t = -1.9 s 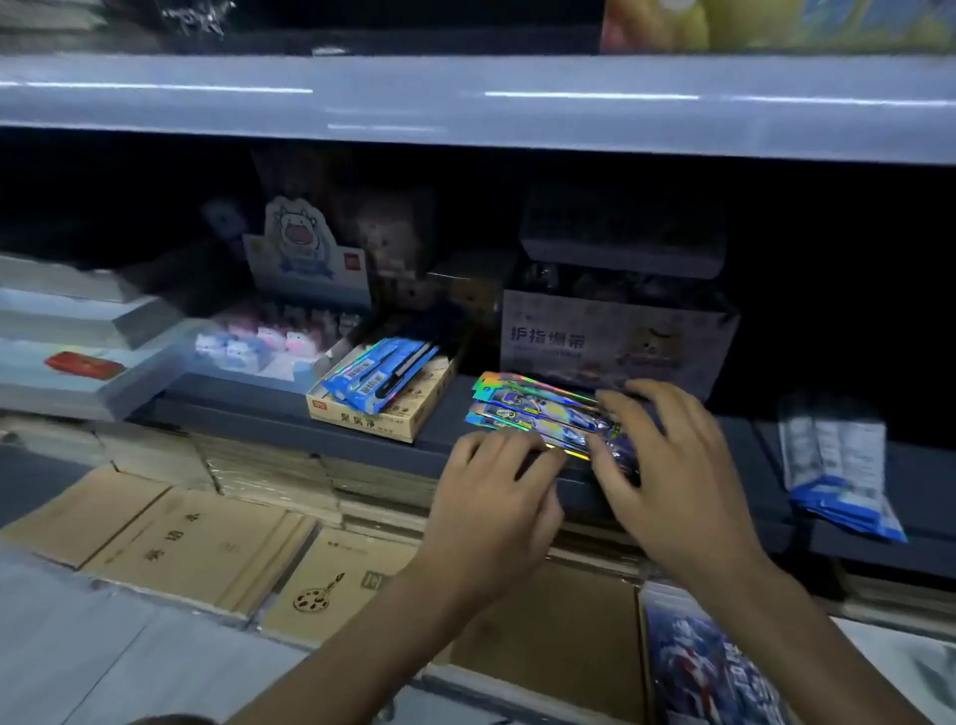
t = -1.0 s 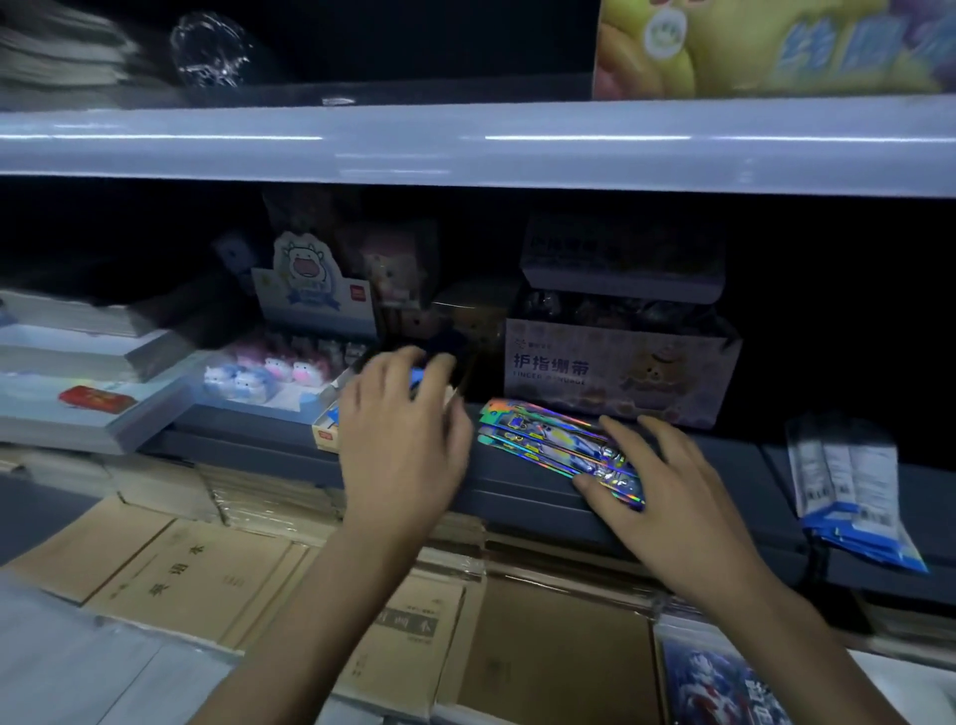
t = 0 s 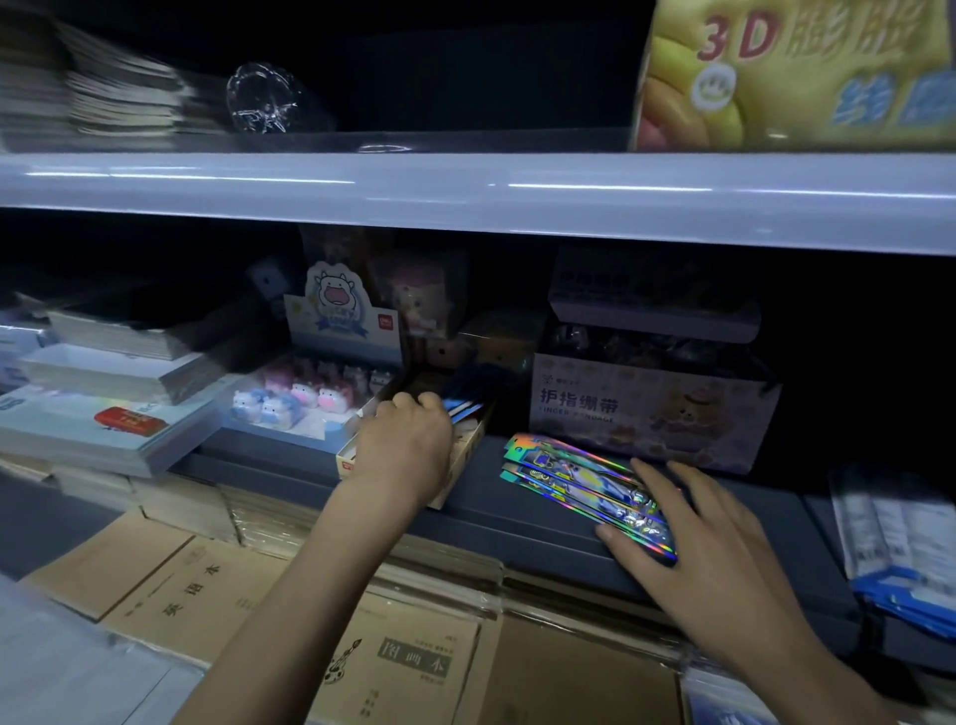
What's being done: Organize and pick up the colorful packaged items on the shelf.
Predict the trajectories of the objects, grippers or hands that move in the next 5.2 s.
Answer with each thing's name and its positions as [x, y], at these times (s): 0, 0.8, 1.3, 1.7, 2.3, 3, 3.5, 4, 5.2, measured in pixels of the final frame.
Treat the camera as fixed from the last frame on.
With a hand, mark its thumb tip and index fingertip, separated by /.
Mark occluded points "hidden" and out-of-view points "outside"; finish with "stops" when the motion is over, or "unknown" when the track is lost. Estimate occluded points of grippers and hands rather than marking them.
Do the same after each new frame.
bunch of holographic colorful pen packets: [587, 490] [587, 490] [587, 490] [587, 490] [607, 504] [578, 560] [574, 589] [588, 570] [704, 427]
bunch of blue holographic pen packets: [453, 410] [423, 427] [607, 504] [628, 552] [516, 534] [500, 554] [504, 554] [500, 512] [645, 383]
left hand: [424, 433]/[418, 408] [411, 419]/[424, 440] [601, 530]/[625, 566] [662, 582]/[689, 617] [569, 535]/[566, 561] [596, 547]/[572, 581] [626, 554]/[603, 593] [621, 550]/[623, 522] [691, 520]/[650, 425]
right hand: [612, 525]/[638, 459] [621, 504]/[644, 462] [632, 488]/[604, 507] [637, 518]/[616, 533] [618, 540]/[617, 462] [674, 602]/[631, 535] [607, 716]/[598, 579] outside/[604, 560] [611, 408]/[619, 398]

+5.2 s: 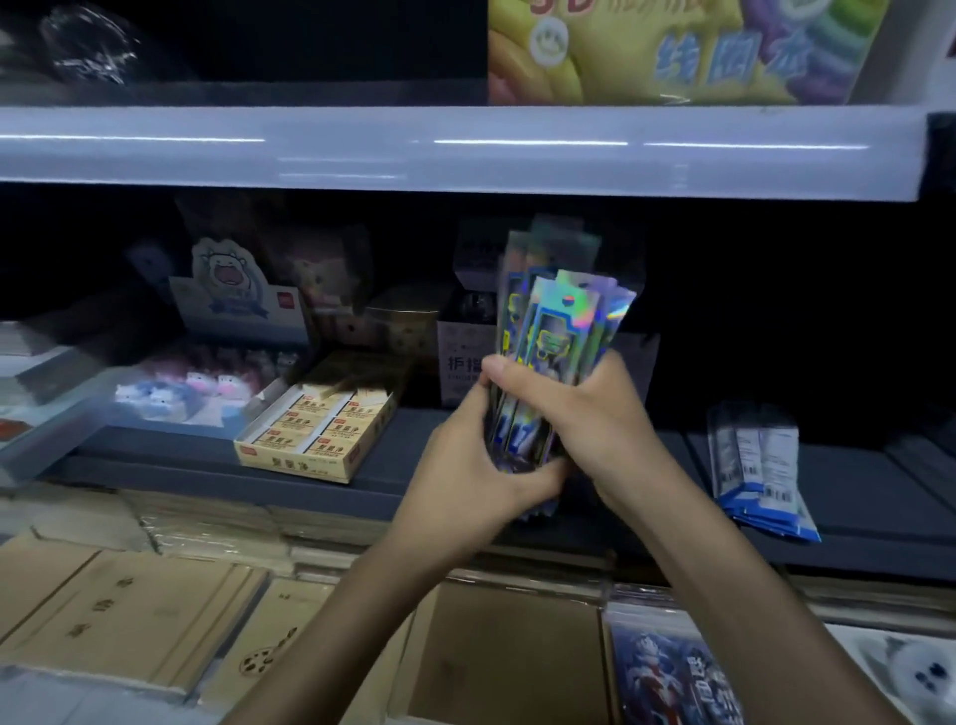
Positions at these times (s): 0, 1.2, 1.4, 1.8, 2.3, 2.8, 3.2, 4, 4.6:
bunch of holographic colorful pen packets: [550, 366] [528, 371] [530, 376] [524, 428] [520, 469] [487, 440] [469, 433] [497, 411] [515, 419]
bunch of blue holographic pen packets: [520, 336] [499, 360] [501, 359] [471, 385] hidden hidden hidden hidden hidden
left hand: [571, 461]/[536, 378] [533, 456]/[518, 426] [551, 481]/[494, 443] [530, 419]/[530, 413] [550, 432]/[537, 430] [490, 381]/[494, 405] [472, 382]/[486, 401] [503, 443]/[484, 426] [481, 444]/[484, 432]
right hand: [495, 364]/[502, 354] [483, 405]/[494, 408] [488, 406]/[498, 410] [470, 464]/[463, 446] [479, 524]/[498, 528] [511, 496]/[515, 416] [537, 493]/[504, 426] [567, 442]/[535, 396] [540, 459]/[542, 383]

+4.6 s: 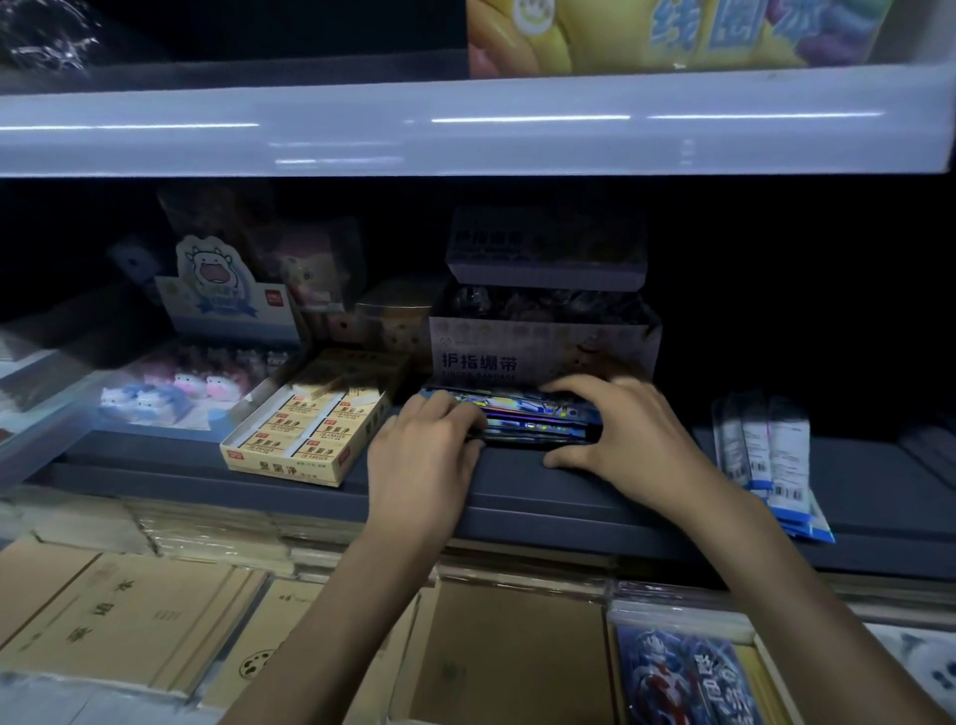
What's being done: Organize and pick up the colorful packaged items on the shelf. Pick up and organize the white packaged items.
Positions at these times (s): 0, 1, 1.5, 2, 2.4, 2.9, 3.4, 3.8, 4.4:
bunch of holographic colorful pen packets: [511, 417] [504, 420] [530, 424] stops
bunch of white and blue refill packets: [768, 459] [768, 459] [768, 459] [768, 459] [848, 478] [847, 468] [849, 469] [821, 449] [882, 487]
left hand: [477, 443]/[479, 431] [469, 445]/[463, 447] [555, 493]/[550, 487] [788, 464]/[736, 416] [879, 519]/[813, 458] [756, 562]/[768, 510] [747, 563]/[772, 502] [772, 469]/[797, 463] [854, 542]/[871, 562]
right hand: [538, 459]/[539, 380] [553, 455]/[566, 411] [658, 471]/[654, 440] [862, 484]/[852, 455] [894, 529]/[855, 496] [872, 514]/[840, 493] [902, 526]/[874, 508] [879, 468]/[833, 491] [867, 463]/[828, 459]

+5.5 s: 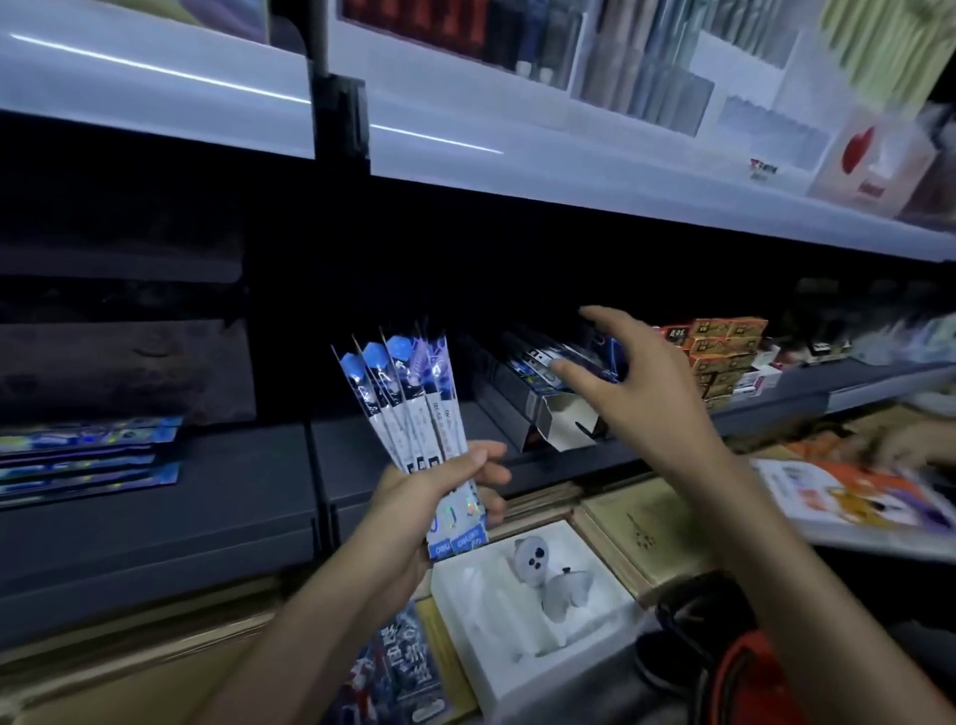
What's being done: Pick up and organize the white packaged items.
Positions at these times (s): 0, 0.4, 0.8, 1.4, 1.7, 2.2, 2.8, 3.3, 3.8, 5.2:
bunch of white and blue refill packets: [426, 441] [440, 419] [443, 402] [453, 394] [449, 393] [418, 394] [280, 451] [243, 457] [287, 466] [305, 446]
bunch of white and blue refill packets: [545, 363] [551, 358] [546, 350] [540, 349] [548, 342] [552, 323] [427, 408] [374, 455] [410, 439] [422, 424]
left hand: [481, 455]/[502, 454] [505, 444]/[522, 438] [504, 420]/[507, 398] [516, 414]/[518, 396] [515, 411]/[517, 393] [487, 404]/[493, 409] [409, 465]/[425, 465] [379, 452]/[368, 459] [396, 461]/[413, 463] [431, 455]/[433, 477]
right hand: [558, 362]/[583, 312] [541, 375]/[566, 329] [559, 366]/[567, 324] [583, 369]/[563, 332] [624, 379]/[594, 341] [669, 349]/[632, 314] [450, 478]/[436, 469] [382, 527]/[374, 518] [445, 486]/[429, 472] [412, 515]/[411, 525]

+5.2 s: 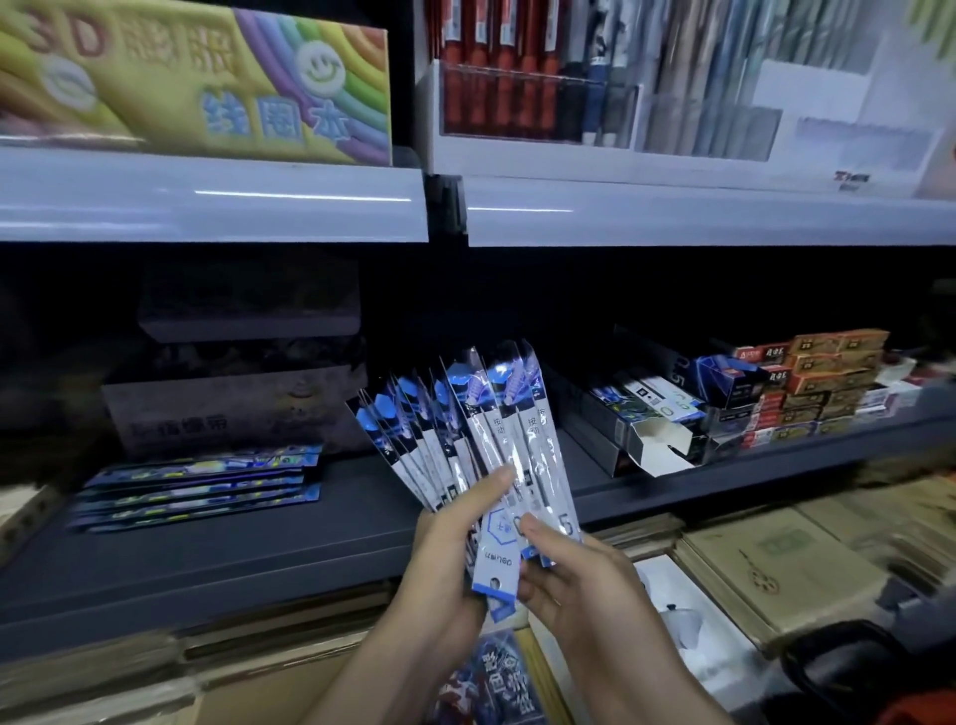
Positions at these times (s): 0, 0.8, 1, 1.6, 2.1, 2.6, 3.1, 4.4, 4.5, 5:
bunch of white and blue refill packets: [426, 463] [451, 479] [446, 489] [441, 490] [437, 480] [456, 477] [450, 476] [491, 465] [490, 464] [474, 467]
bunch of white and blue refill packets: [515, 448] [558, 442] [524, 439] [519, 468] [551, 453] [547, 489] [566, 466] hidden hidden hidden
small bunch of white refill packets: [662, 396] [662, 396] [662, 396] [662, 396] [662, 396] [662, 396] [662, 396] [652, 385] [653, 386] [576, 398]
left hand: [525, 475]/[527, 498] [523, 486]/[533, 499] [505, 478]/[523, 494] [511, 523]/[486, 510] [498, 492]/[501, 506] [534, 474]/[559, 507] [518, 470]/[528, 489] [542, 475]/[547, 495] [545, 476]/[547, 497] [554, 468]/[553, 475]
right hand: [511, 530]/[510, 538] [566, 501]/[545, 498] [567, 493]/[550, 480] [529, 521]/[543, 581] [562, 517]/[544, 548] [549, 546]/[536, 595] [571, 529]/[565, 595] [654, 395]/[697, 424] [659, 399]/[701, 425] [602, 460]/[598, 471]

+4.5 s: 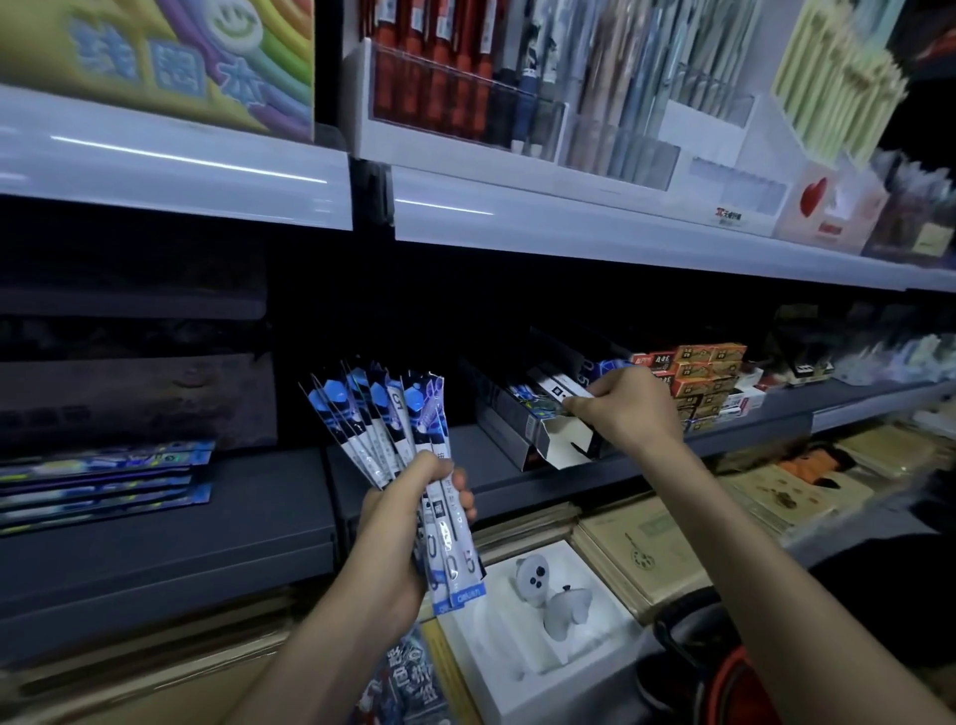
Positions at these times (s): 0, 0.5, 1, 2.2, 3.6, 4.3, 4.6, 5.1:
bunch of white and blue refill packets: [406, 460] [389, 464] [373, 450] [377, 389] [357, 398] [370, 436] [375, 438] [366, 437]
small bunch of white refill packets: [562, 386] [491, 397] [409, 462] hidden hidden hidden hidden hidden
left hand: [460, 472]/[462, 492] [470, 465]/[469, 471] [451, 465]/[414, 458] [386, 445]/[382, 435] [423, 416]/[405, 407] [376, 398]/[378, 406] [388, 408]/[408, 416] [391, 397]/[403, 423]
right hand: [567, 398]/[601, 423] [516, 456]/[511, 466] [423, 531]/[446, 534] [311, 418]/[358, 395] [360, 436]/[366, 416] [392, 497]/[375, 426] [407, 479]/[375, 448] [416, 460]/[371, 451]

